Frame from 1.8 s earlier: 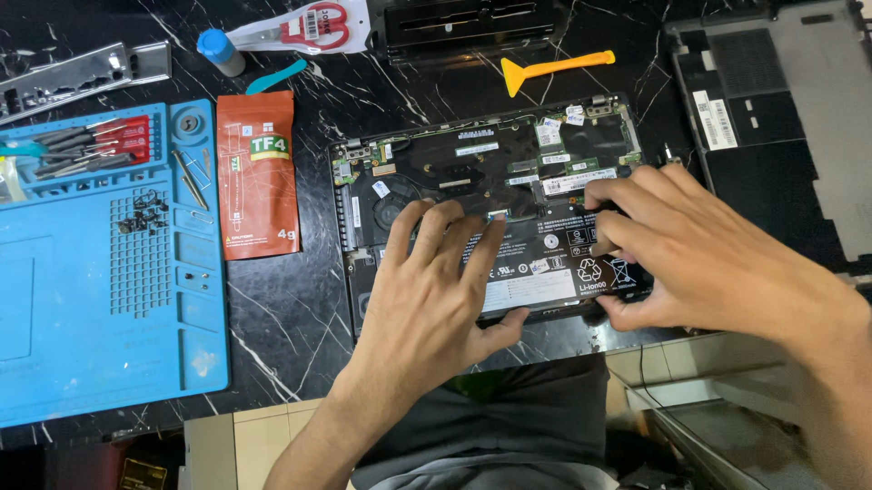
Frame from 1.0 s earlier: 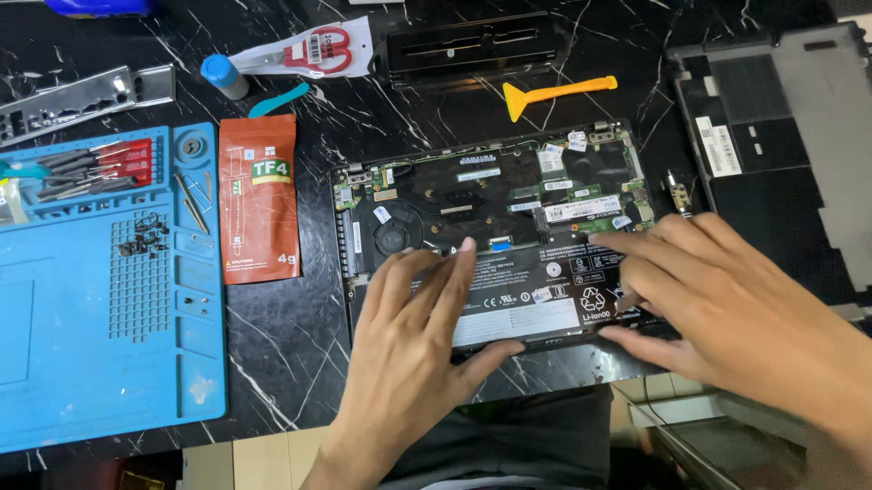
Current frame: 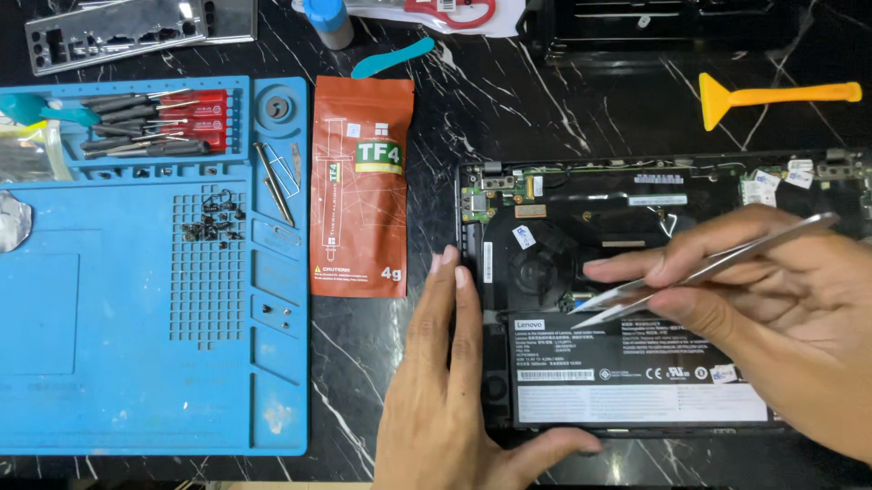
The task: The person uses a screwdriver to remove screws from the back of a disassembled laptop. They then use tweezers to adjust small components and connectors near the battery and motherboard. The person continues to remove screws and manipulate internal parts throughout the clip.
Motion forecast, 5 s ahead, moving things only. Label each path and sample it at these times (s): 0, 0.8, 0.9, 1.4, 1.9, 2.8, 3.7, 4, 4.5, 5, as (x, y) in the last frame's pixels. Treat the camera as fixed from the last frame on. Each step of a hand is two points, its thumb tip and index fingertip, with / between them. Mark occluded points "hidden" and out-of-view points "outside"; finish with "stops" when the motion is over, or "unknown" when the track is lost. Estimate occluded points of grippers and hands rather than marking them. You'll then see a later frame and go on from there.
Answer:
metal tweezers: (702, 267) (613, 252) (606, 246) (605, 239) (606, 243) (702, 382) (698, 392) (687, 388) (654, 373) (650, 365)
left hand: (604, 448)/(463, 276) (597, 443)/(458, 272) (598, 443)/(459, 272) (594, 444)/(493, 286) (600, 440)/(525, 311) (606, 455)/(535, 318) (608, 453)/(531, 320) (609, 458)/(528, 320) (606, 459)/(536, 327) (602, 460)/(529, 328)
right hand: (657, 292)/(655, 282) (588, 280)/(576, 271) (584, 269)/(572, 259) (580, 261)/(576, 256) (581, 265)/(577, 260) (665, 439)/(737, 414) (645, 444)/(717, 406) (640, 442)/(716, 402) (631, 443)/(684, 372) (618, 436)/(682, 372)

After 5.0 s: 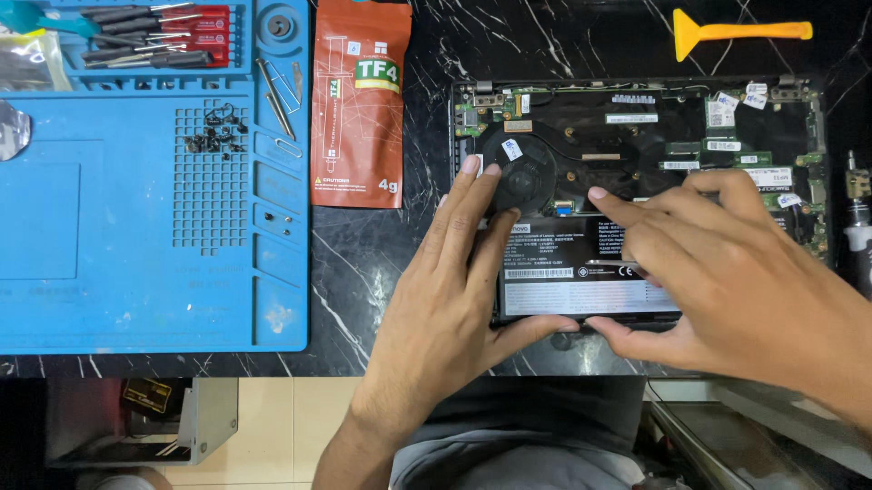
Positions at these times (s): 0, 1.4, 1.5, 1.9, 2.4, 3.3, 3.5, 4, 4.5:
metal tweezers: (621, 264) (624, 270) (628, 266) hidden hidden (871, 393) (869, 394) outside outside
left hand: (578, 325)/(516, 217) (581, 318)/(518, 207) (584, 315)/(518, 208) (586, 325)/(520, 209) (585, 328)/(529, 210) (788, 315)/(840, 297) (779, 328)/(822, 294) (795, 327)/(822, 300) (767, 314)/(814, 297)
right hand: (592, 331)/(649, 265) (592, 328)/(661, 285) (594, 328)/(655, 278) (755, 329)/outside (802, 329)/outside (846, 362)/(862, 377) (833, 359)/(837, 375) (861, 357)/outside (847, 352)/(830, 359)

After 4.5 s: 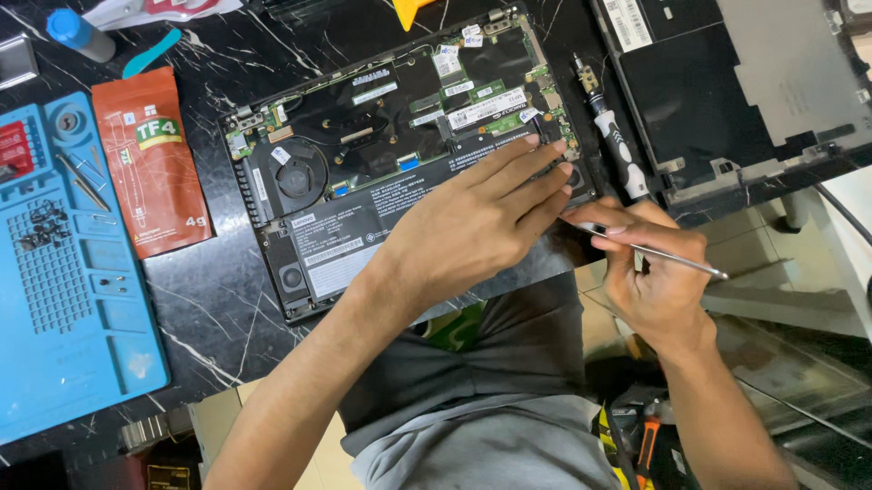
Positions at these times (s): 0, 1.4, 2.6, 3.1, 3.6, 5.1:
metal tweezers: (643, 249) (589, 264) (595, 254) (657, 242) (631, 228) (622, 247)
left hand: (536, 219)/(567, 190) (540, 215)/(554, 179) (511, 223)/(560, 190) (518, 215)/(556, 187) (519, 208)/(556, 183) (517, 244)/(525, 220)
right hand: (609, 228)/(600, 239) (552, 253)/(562, 260) (552, 246)/(600, 275) (657, 251)/(619, 229) (627, 209)/(611, 231) (596, 219)/(591, 220)

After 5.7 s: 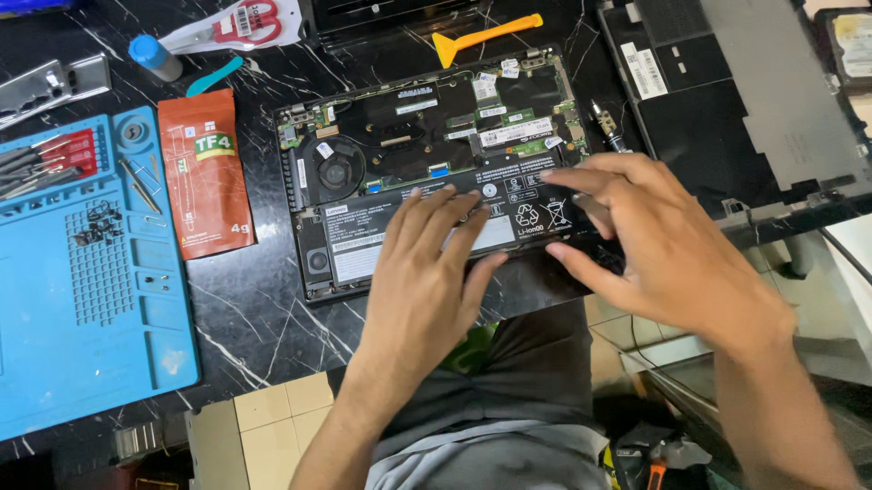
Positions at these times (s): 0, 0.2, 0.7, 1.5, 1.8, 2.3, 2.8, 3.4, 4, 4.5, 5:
black Lenovo laptop battery: (447, 220) (447, 220) (447, 220) (447, 220) (447, 219) (446, 219) (448, 216) (445, 211) (436, 194) (426, 215) (435, 212)
metal tweezers: (570, 195) (556, 177) (532, 161) (530, 159) (532, 159) (535, 159) (539, 154) (541, 150) (569, 158) (565, 207) (596, 246)
left hand: (506, 255)/(486, 210) (500, 256)/(470, 208) (504, 252)/(479, 251) (439, 261)/(364, 196) (426, 268)/(332, 186) (424, 268)/(348, 187) (425, 269)/(354, 179) (423, 268)/(350, 171) (414, 255)/(308, 159) (348, 224)/(328, 214) (331, 219)/(320, 222)
right hand: (554, 257)/(586, 215) (547, 253)/(557, 179) (541, 253)/(561, 185) (540, 251)/(540, 166) (542, 254)/(551, 177) (543, 253)/(567, 191) (544, 254)/(561, 190) (542, 249)/(564, 183) (536, 222)/(587, 170) (525, 230)/(568, 217) (533, 219)/(599, 214)

